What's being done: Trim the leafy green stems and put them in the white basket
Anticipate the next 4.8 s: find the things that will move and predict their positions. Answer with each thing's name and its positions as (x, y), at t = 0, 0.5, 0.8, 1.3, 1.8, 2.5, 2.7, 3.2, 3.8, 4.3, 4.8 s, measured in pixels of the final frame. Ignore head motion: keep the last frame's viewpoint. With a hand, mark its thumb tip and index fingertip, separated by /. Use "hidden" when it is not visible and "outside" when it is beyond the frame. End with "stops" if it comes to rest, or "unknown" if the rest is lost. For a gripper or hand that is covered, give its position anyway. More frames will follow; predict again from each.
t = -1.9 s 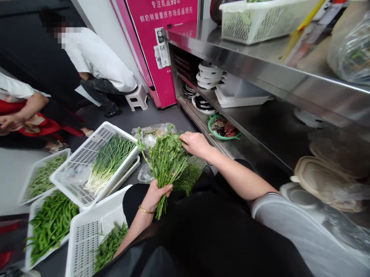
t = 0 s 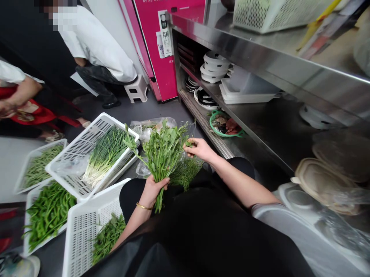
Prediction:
left hand: (171, 179)/(168, 180) (171, 179)/(168, 184) (170, 181)/(165, 188) (168, 179)/(166, 180) (169, 179)/(165, 185) (166, 178)/(163, 180) (163, 178)/(161, 179) (169, 181)/(166, 185) (168, 179)/(166, 182) (171, 177)/(168, 183) (172, 175)/(167, 178)
right hand: (183, 149)/(184, 148) (186, 158)/(194, 158) (191, 158)/(198, 160) (252, 112)/(247, 124) (188, 140)/(178, 135) (202, 133)/(199, 136) (200, 162)/(200, 161) (182, 132)/(177, 129) (197, 141)/(197, 141) (173, 142)/(177, 140) (172, 161)/(171, 153)

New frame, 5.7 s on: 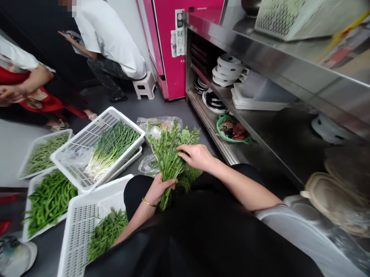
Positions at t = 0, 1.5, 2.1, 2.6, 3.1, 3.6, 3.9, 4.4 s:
bunch of leafy green stems: (169, 159) (162, 157) (154, 156) (159, 155) (154, 157) (157, 158) (158, 158) (161, 155)
left hand: (177, 179)/(176, 181) (169, 176)/(170, 170) (166, 178)/(167, 174) (168, 182)/(169, 179) (167, 181)/(164, 176) (168, 182)/(165, 180) (168, 180)/(167, 178) (169, 178)/(169, 175)
right hand: (179, 154)/(176, 150) (187, 168)/(187, 168) (173, 164)/(175, 164) (194, 148)/(189, 147) (206, 141)/(204, 142) (183, 171)/(188, 172) (207, 137)/(205, 144) (190, 157)/(184, 153)

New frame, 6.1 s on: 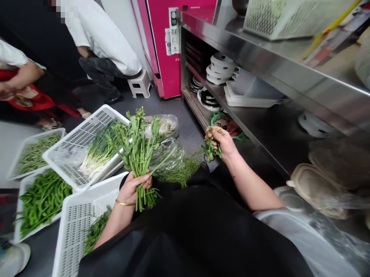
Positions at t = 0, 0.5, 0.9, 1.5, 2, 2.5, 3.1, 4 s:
bunch of leafy green stems: (139, 153) (154, 152) (162, 151) (156, 154) (152, 154) (153, 155) (153, 156) (160, 154)
handful of plucked green leaves: (211, 148) (197, 171) (198, 168) (200, 164) (201, 161) (203, 161) (206, 160) (197, 165)
left hand: (150, 176)/(150, 173) (164, 178)/(162, 174) (168, 172)/(171, 172) (159, 175)/(162, 172) (160, 174)/(161, 170) (161, 177)/(162, 172) (160, 180)/(160, 177) (167, 171)/(166, 170)
right hand: (209, 131)/(204, 138) (186, 156)/(187, 165) (185, 148)/(182, 147) (179, 155)/(180, 156) (191, 149)/(191, 151) (191, 149)/(192, 153) (198, 145)/(197, 148) (184, 156)/(184, 154)

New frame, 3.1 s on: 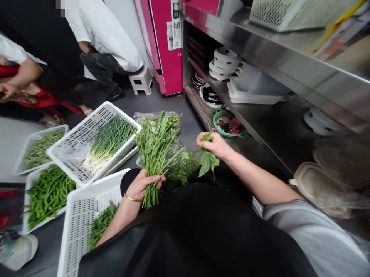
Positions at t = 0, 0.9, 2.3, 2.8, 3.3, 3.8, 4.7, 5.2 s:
bunch of leafy green stems: (155, 152) (162, 151) (157, 147) (158, 150) (164, 147) (167, 149) stops
handful of plucked green leaves: (208, 158) (200, 162) (190, 165) (196, 166) (189, 175) (187, 168) (186, 177) (192, 162)
left hand: (162, 176)/(162, 174) (169, 168)/(168, 167) (160, 171)/(165, 166) (165, 170)/(165, 168) (171, 173)/(171, 170) (170, 172)/(172, 169) (173, 171)/(171, 170) (171, 174)/(173, 171)
right hand: (200, 142)/(200, 145) (186, 153)/(186, 151) (179, 152)/(180, 154) (185, 157)/(185, 154) (179, 164)/(180, 169) (184, 155)/(182, 156) (175, 172)/(176, 173) (185, 149)/(181, 148)

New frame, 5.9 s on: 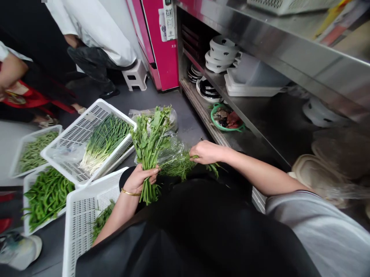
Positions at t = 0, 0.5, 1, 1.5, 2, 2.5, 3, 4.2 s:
bunch of leafy green stems: (149, 149) (155, 147) (145, 155) (146, 151) (154, 152) (152, 154) (161, 150) (146, 154)
handful of plucked green leaves: (208, 165) (207, 158) (193, 159) (198, 153) (211, 152) (197, 167) (178, 175) (211, 157)
left hand: (159, 171)/(158, 169) (165, 164)/(168, 162) (156, 174)/(159, 167) (160, 175)/(159, 168) (164, 175)/(164, 173) (162, 176)/(162, 175) (170, 170)/(168, 172) (157, 178)/(157, 174)
right hand: (192, 158)/(195, 160) (194, 146)/(198, 146) (184, 149)/(182, 149) (190, 144)/(187, 144) (198, 135)/(198, 141) (183, 162)/(185, 162) (170, 168)/(173, 169) (201, 143)/(202, 148)

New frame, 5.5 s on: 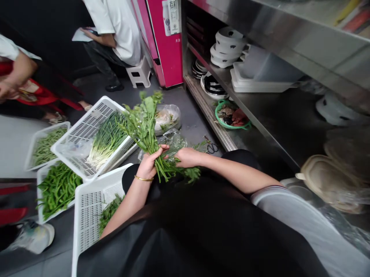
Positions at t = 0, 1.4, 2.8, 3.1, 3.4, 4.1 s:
bunch of leafy green stems: (148, 135) (140, 164) (158, 140) (151, 141) (155, 142) (152, 144)
left hand: (163, 149)/(165, 146) (143, 162)/(149, 157) (170, 164)/(167, 159) (164, 164)/(160, 160) (166, 169)/(161, 164) (163, 166)/(158, 163)
right hand: (177, 165)/(178, 162) (91, 183)/(86, 169) (186, 140)/(184, 138) (198, 133)/(194, 131) (184, 141)/(184, 141) (207, 121)/(205, 125)

